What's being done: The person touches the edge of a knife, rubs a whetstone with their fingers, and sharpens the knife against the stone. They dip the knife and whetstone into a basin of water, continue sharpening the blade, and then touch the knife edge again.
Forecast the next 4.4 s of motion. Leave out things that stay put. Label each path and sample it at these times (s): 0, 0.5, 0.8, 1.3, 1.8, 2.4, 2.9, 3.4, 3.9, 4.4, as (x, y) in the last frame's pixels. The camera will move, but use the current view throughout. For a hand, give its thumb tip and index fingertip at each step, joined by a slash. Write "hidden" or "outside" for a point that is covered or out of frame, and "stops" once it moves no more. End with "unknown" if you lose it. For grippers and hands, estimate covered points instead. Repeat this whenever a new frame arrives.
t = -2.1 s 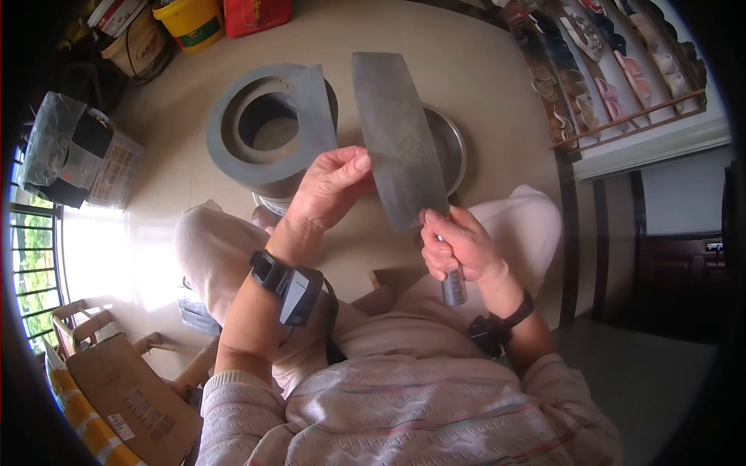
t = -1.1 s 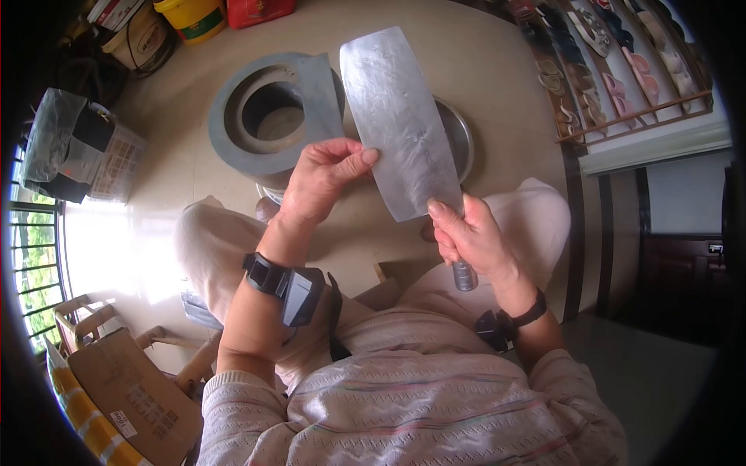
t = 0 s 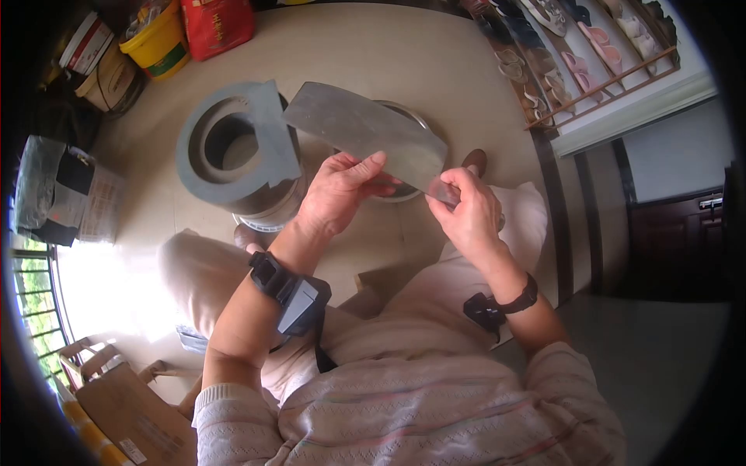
steel cleaver: (375, 134) (418, 133) (410, 158) (407, 161) (410, 134) (407, 115) (380, 104) (342, 125) (335, 130) (335, 134)
left hand: (376, 157)/(385, 159) (398, 144)/(397, 150) (371, 165)/(361, 160) (375, 158)/(368, 156) (384, 137)/(390, 143) (394, 114)/(397, 122) (323, 127)/(330, 134) (288, 99)/(301, 105) (283, 105)/(293, 110) (270, 97)/(283, 107)
right hand: (431, 196)/(447, 182) (440, 164)/(448, 163) (428, 182)/(433, 181) (427, 185)/(431, 184) (443, 163)/(446, 159) (450, 168)/(450, 143) (412, 129)/(417, 146) (389, 149)/(395, 168) (384, 154)/(394, 175) (384, 157)/(398, 177)

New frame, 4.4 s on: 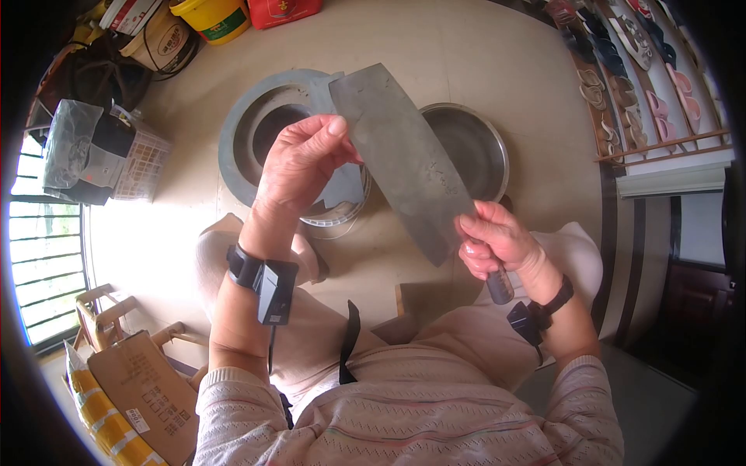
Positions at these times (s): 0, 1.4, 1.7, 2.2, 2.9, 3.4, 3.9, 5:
steel cleaver: (409, 170) (544, 134) (539, 147) (536, 146) (479, 121) (398, 110) (372, 118) (371, 120)
flat gray whetstone slab: (333, 137) (445, 157) (427, 164) (434, 159) (341, 121) (326, 138) stops
left hand: (331, 115)/(348, 128) (452, 147)/(446, 149) (435, 161)/(427, 162) (439, 160)/(428, 159) (328, 109)/(328, 109) (319, 121)/(319, 129) (323, 105)/(315, 94) (405, 109)/(397, 107)
right hand: (463, 214)/(473, 241) (552, 162)/(543, 173) (550, 171)/(547, 182) (551, 169)/(546, 181) (487, 155)/(492, 173) (413, 146)/(425, 158) (389, 156)/(397, 160) (392, 155)/(401, 161)

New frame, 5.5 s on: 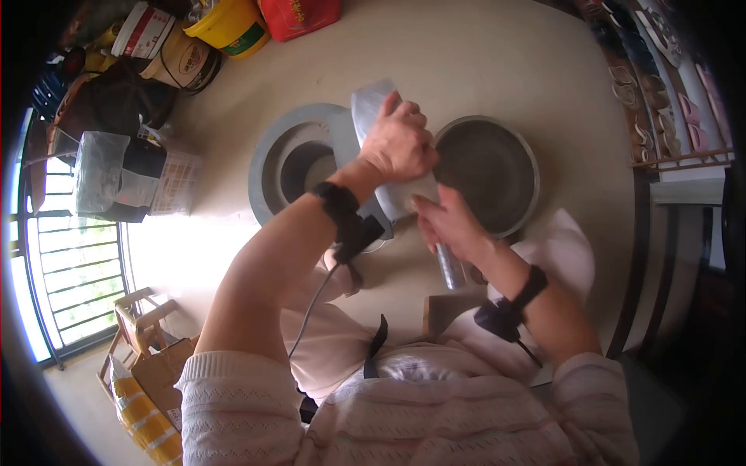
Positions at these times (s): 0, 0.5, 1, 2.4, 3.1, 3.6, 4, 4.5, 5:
steel cleaver: (395, 160) (394, 155) (396, 165) (402, 182) (401, 174) (402, 185) (395, 180) (387, 171) (384, 159)
left hand: (427, 151)/(419, 148) (423, 146)/(416, 142) (428, 159)/(422, 155) (434, 179)/(427, 176) (432, 172)/(423, 169) (434, 180)/(425, 178) (424, 172)/(416, 170) (419, 162)/(410, 160) (415, 150)/(404, 149)
right hand: (411, 199)/(423, 206) (409, 196)/(419, 199) (413, 209)/(423, 215) (419, 231)/(427, 239) (415, 224)/(424, 231) (420, 232)/(428, 237) (415, 226)/(424, 231) (408, 214)/(416, 221) (404, 202)/(409, 207)

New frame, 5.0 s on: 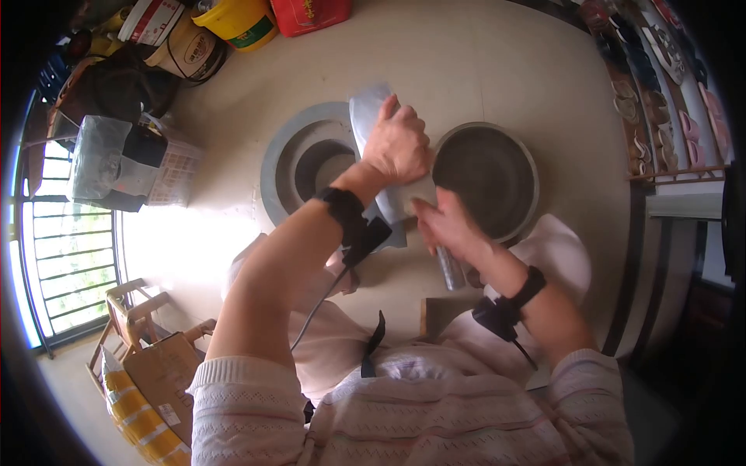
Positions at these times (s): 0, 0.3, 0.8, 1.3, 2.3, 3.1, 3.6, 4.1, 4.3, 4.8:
steel cleaver: (395, 160) (403, 176) (406, 186) (405, 184) (400, 170) (402, 177) (405, 187) (406, 192) (399, 167) (401, 176)
left hand: (425, 153)/(414, 151) (434, 168)/(424, 165) (439, 181)/(430, 177) (436, 179)/(426, 175) (431, 164)/(421, 161) (434, 170)/(424, 168) (437, 183)/(426, 180) (439, 187)/(427, 185) (431, 155)/(419, 154) (433, 166)/(423, 165)
right hand: (413, 203)/(418, 208) (420, 217)/(428, 223) (424, 231)/(431, 237) (423, 229)/(429, 233) (416, 216)/(421, 219) (420, 221)/(426, 227) (421, 234)/(430, 241) (423, 237)/(429, 244) (417, 205)/(424, 211) (419, 218)/(427, 226)

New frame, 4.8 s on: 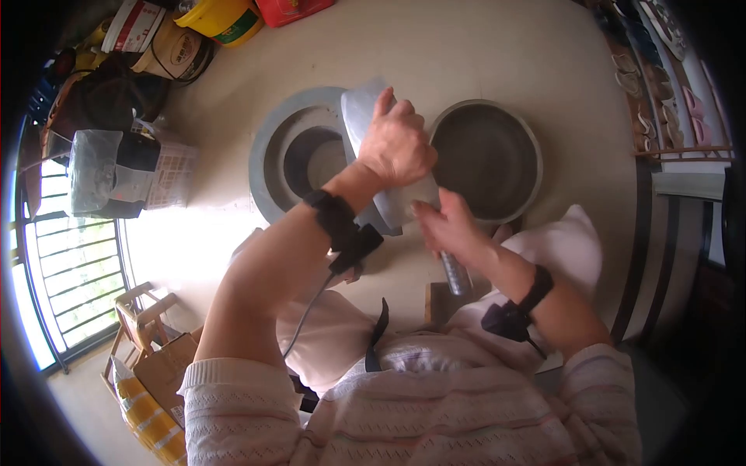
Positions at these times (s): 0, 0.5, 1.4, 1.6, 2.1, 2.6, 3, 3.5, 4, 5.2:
steel cleaver: (392, 162) (397, 170) (370, 110) (383, 48) (369, 89) (370, 143) (369, 146) (374, 145) (384, 163) (270, 200)
flat gray whetstone slab: (362, 164) (362, 164) (362, 164) (362, 164) (372, 170) (373, 179) (379, 170) (387, 163) (386, 173) (301, 192)
left hand: (425, 149)/(415, 148) (431, 160)/(419, 158) (412, 76)/(404, 54) (347, 109)/(334, 89) (354, 153)/(356, 151) (329, 171)/(332, 160) (333, 171)/(336, 161) (349, 165)/(350, 158) (349, 173)/(349, 165) (260, 212)/(257, 212)
right hand: (413, 205)/(422, 213) (417, 218)/(429, 223) (397, 138)/(404, 147) (394, 86)/(401, 97) (418, 148)/(427, 134) (417, 195)/(417, 177) (410, 201)/(413, 176) (414, 202)/(404, 155) (431, 218)/(421, 177) (327, 258)/(320, 214)

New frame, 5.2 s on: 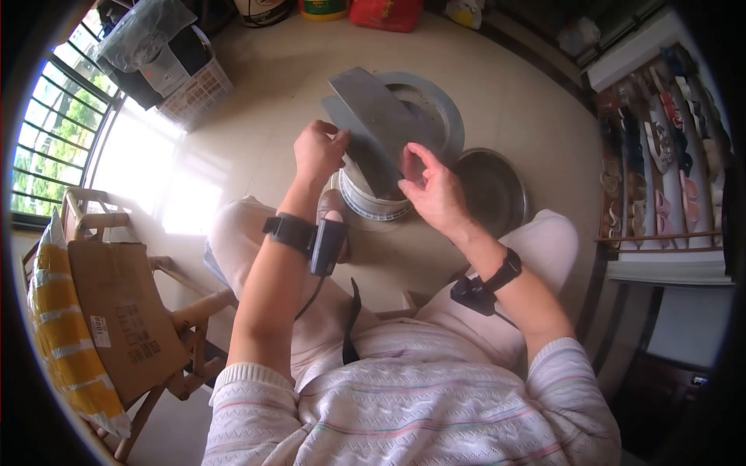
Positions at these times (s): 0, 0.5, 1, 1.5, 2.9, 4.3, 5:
steel cleaver: (380, 119) (332, 148) (344, 153) (346, 178) (342, 165) (337, 132) (337, 156)
left hand: (348, 130)/(335, 133) (325, 153)/(335, 165) (338, 166)/(348, 172) (359, 207)/(360, 225) (348, 190)/(346, 210) (343, 155)/(338, 175) (349, 181)/(344, 199)
right hand: (402, 186)/(413, 150) (336, 217)/(336, 206) (308, 148)/(306, 119) (320, 177)/(309, 159) (316, 162)/(307, 143) (310, 128)/(304, 108) (314, 154)/(308, 134)

